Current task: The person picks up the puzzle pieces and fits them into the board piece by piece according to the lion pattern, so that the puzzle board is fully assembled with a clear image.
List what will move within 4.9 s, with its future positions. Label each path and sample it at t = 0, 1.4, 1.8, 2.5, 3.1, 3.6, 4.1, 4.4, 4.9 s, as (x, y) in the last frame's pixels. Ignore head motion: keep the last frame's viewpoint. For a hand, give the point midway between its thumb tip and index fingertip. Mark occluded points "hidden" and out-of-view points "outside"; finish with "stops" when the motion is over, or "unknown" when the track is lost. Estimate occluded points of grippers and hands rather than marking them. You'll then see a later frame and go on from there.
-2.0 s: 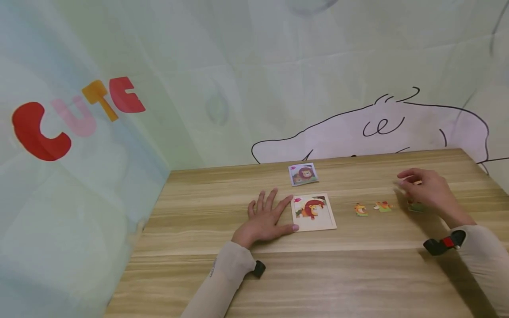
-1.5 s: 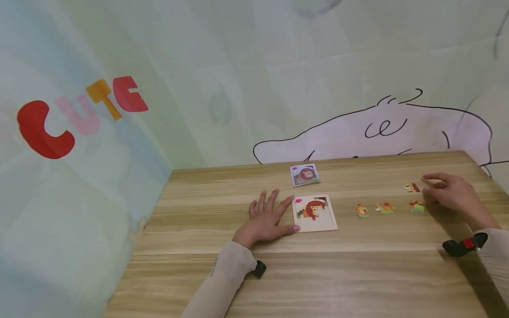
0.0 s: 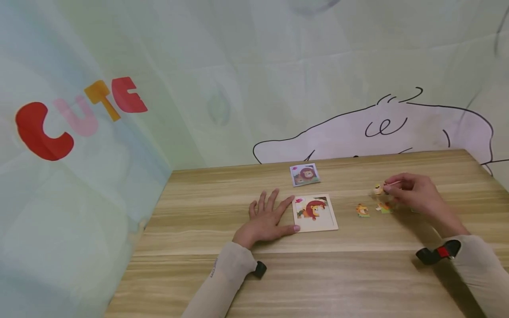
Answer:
lion face puzzle piece with red mane: (379, 189) (319, 210) stops
orange lion cub puzzle piece: (363, 210) (363, 210) (363, 210) (363, 210) (362, 209) (341, 206) (307, 217) stops
right hand: (371, 185) (313, 204) (313, 206) (338, 195) (349, 210) (328, 200) (298, 212) (294, 214) (294, 214)

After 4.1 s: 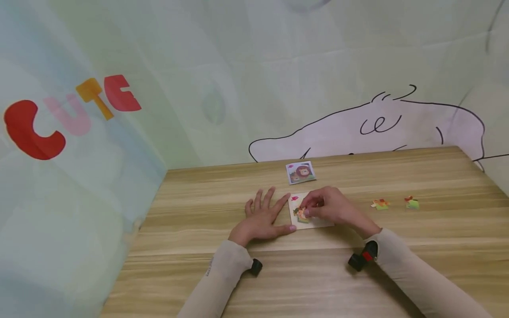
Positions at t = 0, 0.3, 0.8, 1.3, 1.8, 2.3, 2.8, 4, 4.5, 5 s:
orange and green lion body puzzle piece: (380, 204) (380, 204) (380, 204) (380, 204) (380, 204) (380, 203) (363, 201) (316, 216) (311, 217) (310, 217)
right hand: (294, 210) (289, 212) (290, 212) (299, 203) (360, 191) (371, 201) (355, 199) (309, 211) (303, 213) (303, 212)

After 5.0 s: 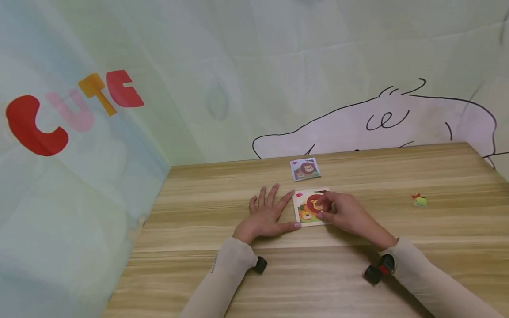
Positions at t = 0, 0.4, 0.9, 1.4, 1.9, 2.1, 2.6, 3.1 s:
green puzzle piece with red tip: (419, 200) (419, 200) (419, 200) (419, 200) (420, 199) (411, 201) (372, 202) (337, 211)
right hand: (308, 210) (319, 203) (369, 193) (402, 194) (406, 196) (399, 195) (358, 194) (325, 205)

